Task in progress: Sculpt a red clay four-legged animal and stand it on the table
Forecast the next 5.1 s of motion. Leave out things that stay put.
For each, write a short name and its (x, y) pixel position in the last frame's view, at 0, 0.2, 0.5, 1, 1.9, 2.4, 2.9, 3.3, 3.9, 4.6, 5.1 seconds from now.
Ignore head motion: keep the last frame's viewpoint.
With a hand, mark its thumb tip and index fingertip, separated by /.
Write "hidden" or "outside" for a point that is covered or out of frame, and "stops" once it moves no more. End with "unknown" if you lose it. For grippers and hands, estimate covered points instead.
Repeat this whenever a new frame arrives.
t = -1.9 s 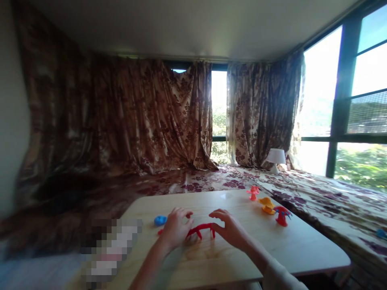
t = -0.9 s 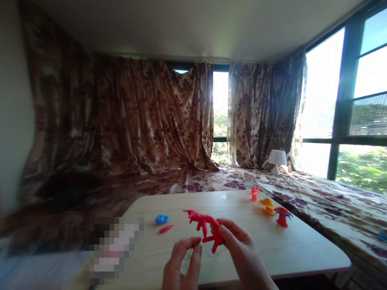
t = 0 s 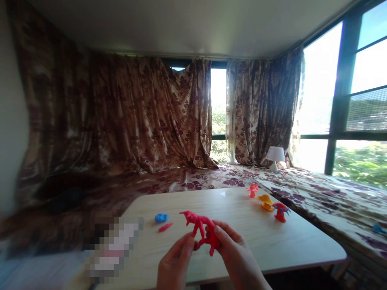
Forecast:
red clay four-legged animal: (204, 225) (200, 227) (200, 229) (198, 228) (204, 223) (205, 225) (204, 224) (211, 214) (204, 231) (200, 238) (202, 235)
left hand: (190, 239)/(191, 234) (176, 227)/(181, 221) (189, 224)/(189, 226) (188, 217)/(189, 223) (198, 219)/(197, 218) (193, 215)/(191, 215) (185, 228)/(186, 226) (188, 240)/(188, 236) (197, 242)/(193, 240) (189, 242)/(191, 241) (196, 247)/(197, 248)
right hand: (214, 227)/(207, 226) (215, 227)/(210, 224) (209, 230)/(205, 220) (203, 230)/(198, 224) (208, 222)/(208, 218) (219, 217)/(218, 214) (212, 224)/(206, 217) (216, 216)/(212, 215) (211, 232)/(205, 230) (206, 242)/(199, 243) (209, 244)/(202, 238)

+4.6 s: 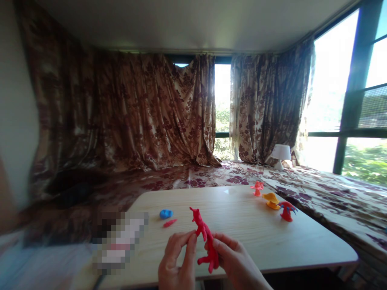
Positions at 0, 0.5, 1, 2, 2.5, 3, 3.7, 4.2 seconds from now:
red clay four-legged animal: (206, 234) (207, 231) (207, 233) (206, 235) (210, 233) (210, 236) (218, 211) (215, 215)
left hand: (194, 237)/(196, 236) (202, 243)/(202, 243) unknown
right hand: (211, 238)/(204, 239) (215, 240)/(207, 234) (215, 241)/(208, 236) (213, 245)/(207, 240) (216, 238)/(208, 235) (216, 242)/(209, 240) (222, 213)/(219, 214) (218, 210)/(217, 209)

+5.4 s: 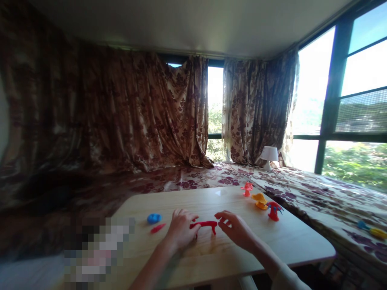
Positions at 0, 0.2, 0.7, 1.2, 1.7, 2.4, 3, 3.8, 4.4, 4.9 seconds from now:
red clay four-legged animal: (205, 225) (203, 225) (202, 225) (200, 226) (202, 219) (199, 228) (196, 227) (195, 229) (201, 233) (198, 232)
left hand: (201, 222)/(198, 219) (190, 216)/(191, 215) (177, 230)/(180, 227) (177, 232)/(180, 230) (176, 229)/(176, 221) (187, 228)/(186, 217) (188, 228)/(188, 220) (189, 228)/(187, 223) (188, 229)/(185, 222) (186, 231)/(185, 221)
right hand: (220, 223)/(213, 219) (219, 218)/(213, 218) (210, 223)/(203, 218) (214, 221)/(209, 218) (207, 218)/(204, 217) (204, 222)/(203, 218) (200, 226)/(199, 222) (199, 231)/(194, 232) (204, 225)/(197, 235) (198, 230)/(196, 229)

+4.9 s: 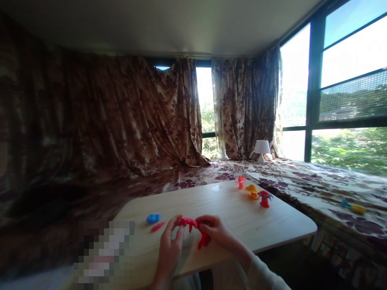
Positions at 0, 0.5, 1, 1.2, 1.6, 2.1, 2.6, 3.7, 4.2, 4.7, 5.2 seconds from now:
red clay four-legged animal: (195, 226) (195, 225) (194, 226) (195, 224) (195, 222) (196, 220) (198, 220) (199, 219) stops
left hand: (183, 225)/(182, 217) (184, 223)/(182, 216) (184, 223)/(184, 218) (183, 222)/(184, 218) (184, 225)/(182, 216) (186, 225)/(182, 213) (187, 225)/(182, 214) (182, 220)/(182, 215) (184, 221)/(184, 217) (186, 219)/(185, 213) (190, 218)/(193, 217)
right hand: (195, 224)/(194, 224) (196, 223)/(195, 223) (195, 225)/(194, 226) (196, 222)/(195, 223) (198, 219)/(197, 217) (199, 218)/(198, 215) (201, 216)/(199, 211) (201, 216)/(200, 211) (201, 216)/(200, 212) (202, 213)/(201, 213) (203, 212)/(202, 210)

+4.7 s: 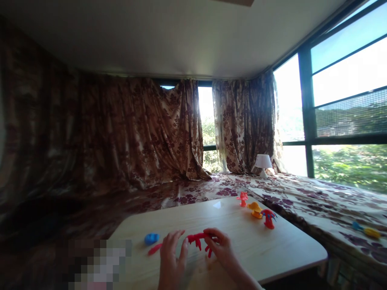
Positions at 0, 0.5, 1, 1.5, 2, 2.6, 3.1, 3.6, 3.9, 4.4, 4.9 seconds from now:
red clay four-legged animal: (200, 238) (198, 236) (197, 234) (197, 234) (199, 234) (192, 229) (193, 233) (196, 226) stops
left hand: (187, 238)/(186, 231) (190, 238)/(194, 236) (188, 236)/(190, 234) (190, 235)/(190, 233) (187, 234)/(187, 235) (181, 230)/(182, 230) (185, 234)/(186, 231) (182, 231)/(185, 234) (193, 237)/(194, 240) (194, 238)/(195, 236) (196, 237)/(197, 234)
right hand: (203, 231)/(203, 231) (205, 231)/(203, 229) (205, 230)/(204, 229) (203, 233)/(202, 228) (208, 228)/(206, 227) (195, 241)/(192, 238) (203, 231)/(199, 223) (202, 228)/(200, 226) (202, 228)/(201, 227) (201, 231)/(199, 232) (201, 231)/(198, 232)

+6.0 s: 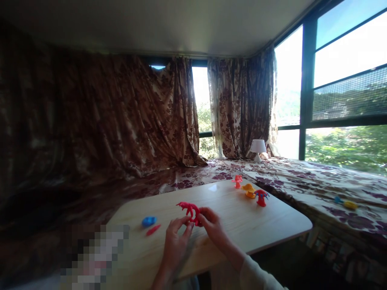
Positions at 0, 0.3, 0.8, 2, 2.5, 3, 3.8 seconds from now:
red clay four-legged animal: (192, 209) (191, 211) (190, 212) (190, 213) (190, 215) (187, 221) (191, 220)
left hand: (192, 222)/(192, 219) (191, 222)/(192, 223) (190, 220)/(191, 227) (179, 216)/(178, 210) (181, 217)/(180, 215) (179, 220)/(177, 220) unknown
right hand: (196, 213)/(194, 210) (196, 213)/(193, 210) (195, 215)/(193, 212) (197, 214)/(195, 212) (197, 214)/(195, 214) (199, 219)/(191, 219) (199, 217)/(198, 215)

